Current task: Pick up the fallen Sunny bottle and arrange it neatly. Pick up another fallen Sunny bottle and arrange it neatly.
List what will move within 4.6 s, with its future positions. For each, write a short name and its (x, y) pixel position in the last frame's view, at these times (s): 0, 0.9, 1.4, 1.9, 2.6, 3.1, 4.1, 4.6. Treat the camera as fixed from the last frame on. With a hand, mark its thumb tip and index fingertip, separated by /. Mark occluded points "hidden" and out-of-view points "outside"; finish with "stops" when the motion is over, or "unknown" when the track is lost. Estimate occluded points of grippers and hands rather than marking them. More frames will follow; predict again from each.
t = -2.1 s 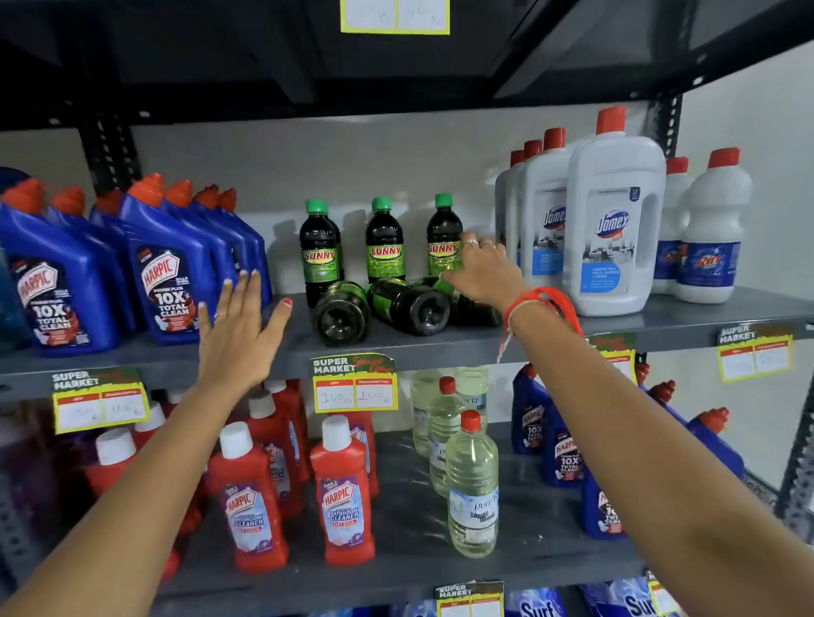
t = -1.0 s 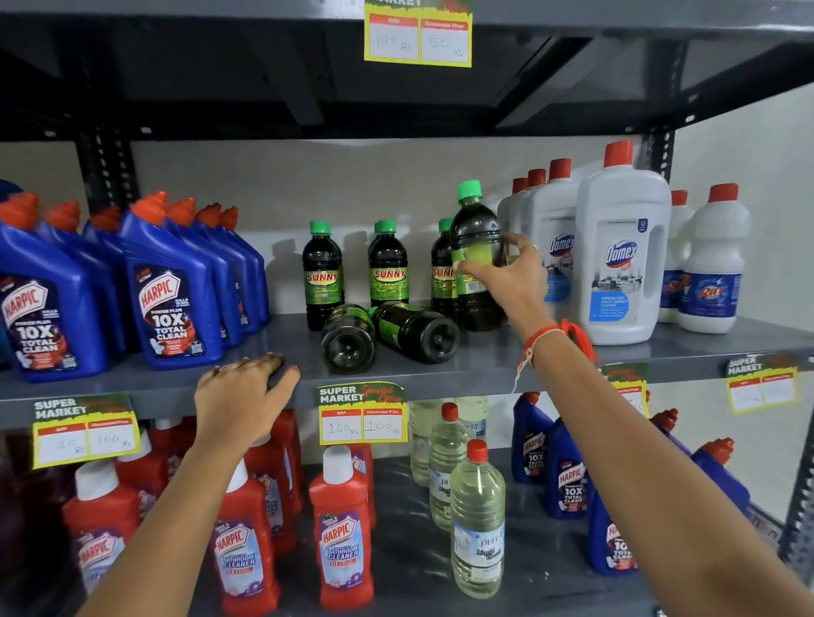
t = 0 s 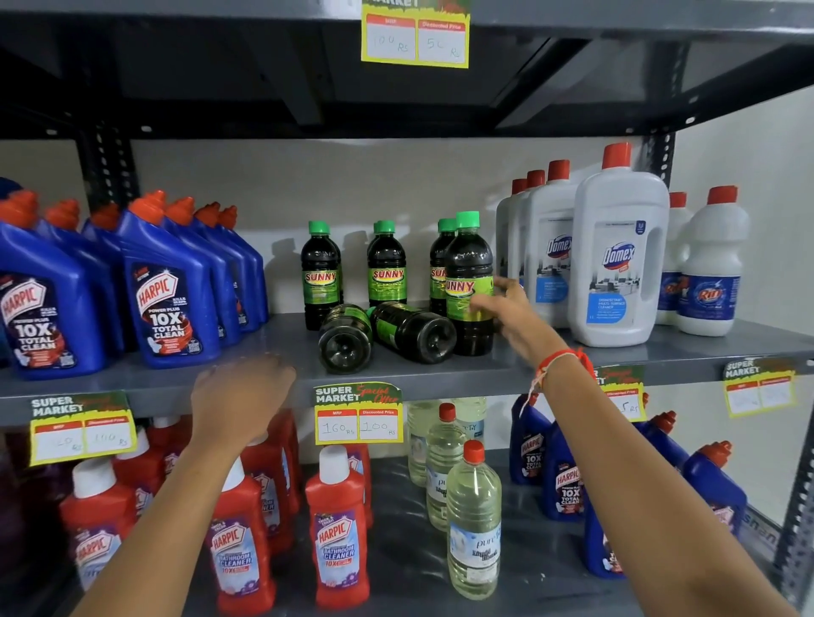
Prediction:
dark Sunny bottle with green cap: (411, 331) (411, 331) (406, 332) (401, 295) (396, 289) (397, 288) (395, 288) (390, 289)
right hand: (465, 310)/(485, 288) (462, 302)/(486, 277) (383, 332)/(398, 307) (374, 294)/(406, 265) (370, 299)/(417, 250) (385, 306)/(425, 273) (365, 311)/(420, 275) (360, 302)/(422, 249)

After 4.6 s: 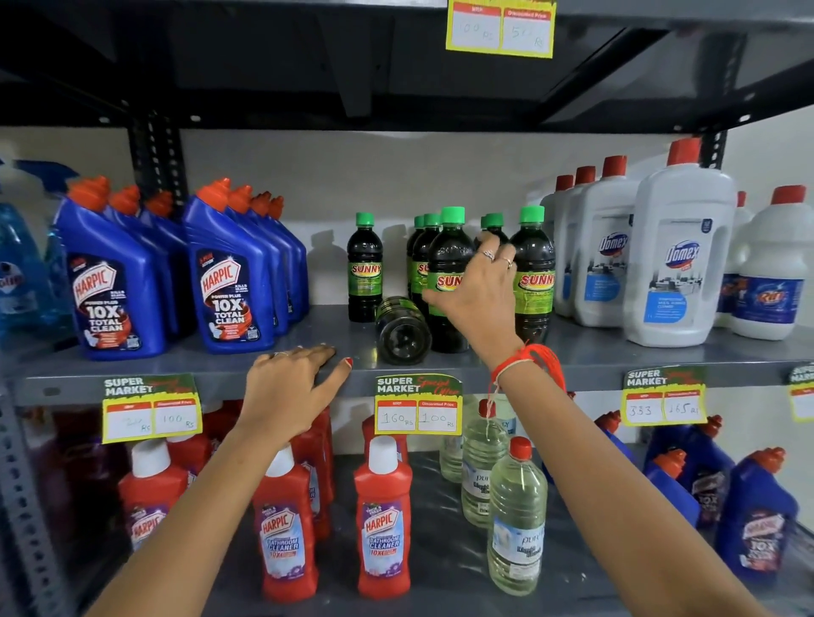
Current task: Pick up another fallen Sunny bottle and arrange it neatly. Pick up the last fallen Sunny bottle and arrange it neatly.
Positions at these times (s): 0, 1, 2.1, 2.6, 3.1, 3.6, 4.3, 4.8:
dark Sunny bottle with green cap: (402, 331) (362, 275) (366, 280) (372, 281) (361, 280) stops
left hand: (349, 361)/(335, 351) (331, 366)/(315, 362) (331, 363)/(317, 358) stops
right hand: (420, 294)/(483, 243) (339, 269)/(374, 236) (352, 311)/(391, 284) (352, 307)/(399, 283) (340, 318)/(380, 290) (337, 320)/(377, 291) (432, 332)/(479, 289) (427, 327)/(464, 294)

